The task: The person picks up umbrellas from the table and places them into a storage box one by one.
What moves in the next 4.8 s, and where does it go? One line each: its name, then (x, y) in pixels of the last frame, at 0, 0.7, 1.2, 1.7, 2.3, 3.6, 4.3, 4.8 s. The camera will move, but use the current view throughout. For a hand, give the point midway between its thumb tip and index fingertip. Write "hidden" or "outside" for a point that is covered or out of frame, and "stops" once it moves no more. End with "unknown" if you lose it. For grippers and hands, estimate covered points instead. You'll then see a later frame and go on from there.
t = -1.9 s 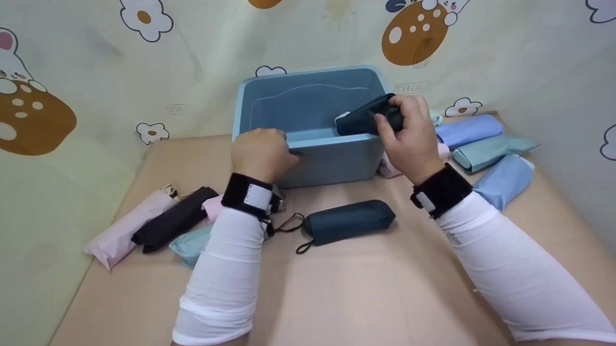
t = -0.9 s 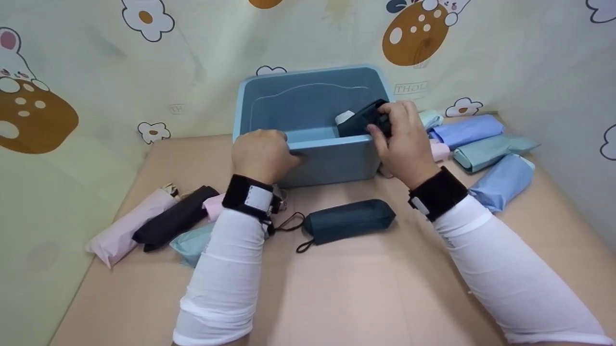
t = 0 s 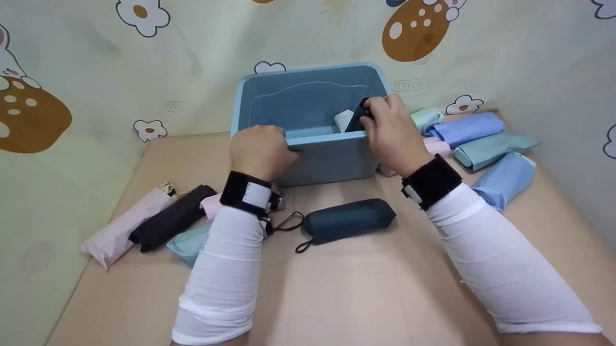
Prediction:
dark green folded umbrella: (359, 118) (356, 118) (357, 118) (358, 122) (357, 130) hidden hidden (373, 124)
right hand: (361, 114) (359, 112) (360, 113) (363, 116) (367, 123) (357, 130) (351, 120) (343, 217)

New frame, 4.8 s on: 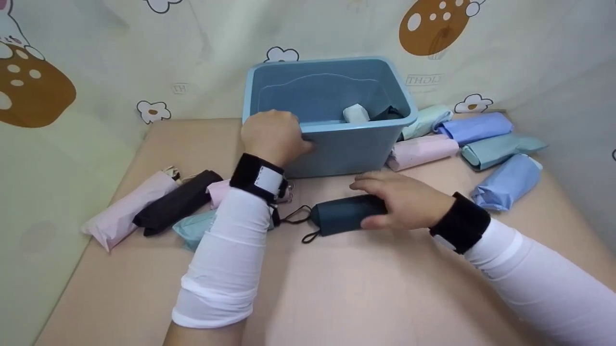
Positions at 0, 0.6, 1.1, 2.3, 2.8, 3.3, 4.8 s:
dark teal umbrella with strap: (354, 213) (354, 214) (357, 175) (326, 94) (325, 102) (322, 118) (312, 120)
right hand: (352, 208) (354, 215) (354, 178) (337, 92) (333, 100) (330, 114) (386, 67)

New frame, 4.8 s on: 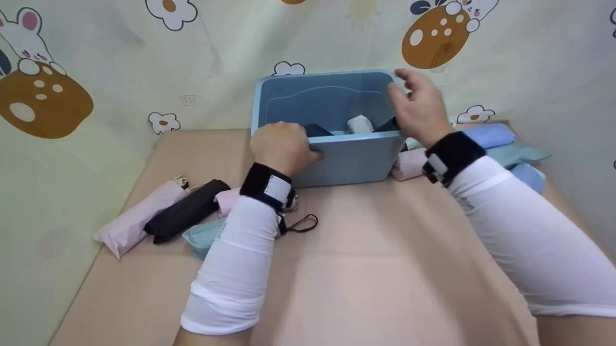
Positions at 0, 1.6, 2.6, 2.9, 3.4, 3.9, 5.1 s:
light blue folded umbrella: (528, 177) (538, 176) (364, 92) (331, 103) (324, 113) (321, 121) (318, 123)
right hand: (389, 81) (541, 167) (365, 82) (338, 101) (332, 110) (334, 118) (334, 120)

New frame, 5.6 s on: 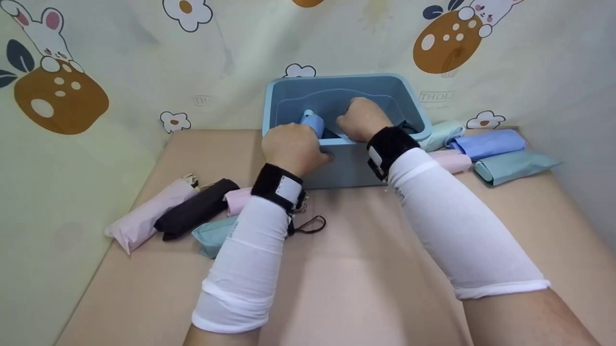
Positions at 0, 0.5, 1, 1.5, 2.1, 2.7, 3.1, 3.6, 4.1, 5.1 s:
pale pink folded umbrella: (450, 161) (450, 161) (450, 161) (450, 161) (433, 170) (446, 167) (478, 114) (425, 82) (371, 87) (337, 118)
right hand: (344, 117) (344, 112) (379, 91) (444, 127) (437, 172) (458, 175) (488, 133) (441, 97) (388, 97) (348, 120)

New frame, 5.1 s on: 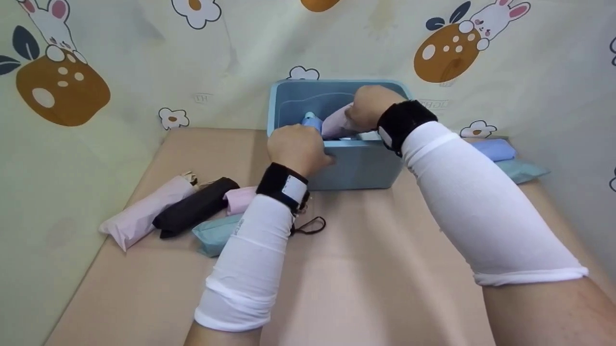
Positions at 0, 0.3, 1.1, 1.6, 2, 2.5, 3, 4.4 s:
pale pink folded umbrella: (342, 121) (339, 122) (353, 132) stops
right hand: (351, 123) (349, 123) (354, 117) (361, 113) (397, 93) (475, 102) (494, 134) (487, 178)

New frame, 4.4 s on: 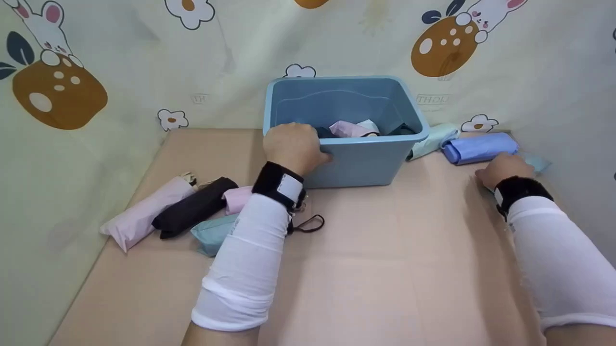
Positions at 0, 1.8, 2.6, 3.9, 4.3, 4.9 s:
sage green folded umbrella: (520, 166) (540, 132) (446, 77) (349, 102) (343, 112) (340, 123)
right hand: (488, 172) (541, 139) (448, 81) (354, 106) (351, 113) (348, 123)

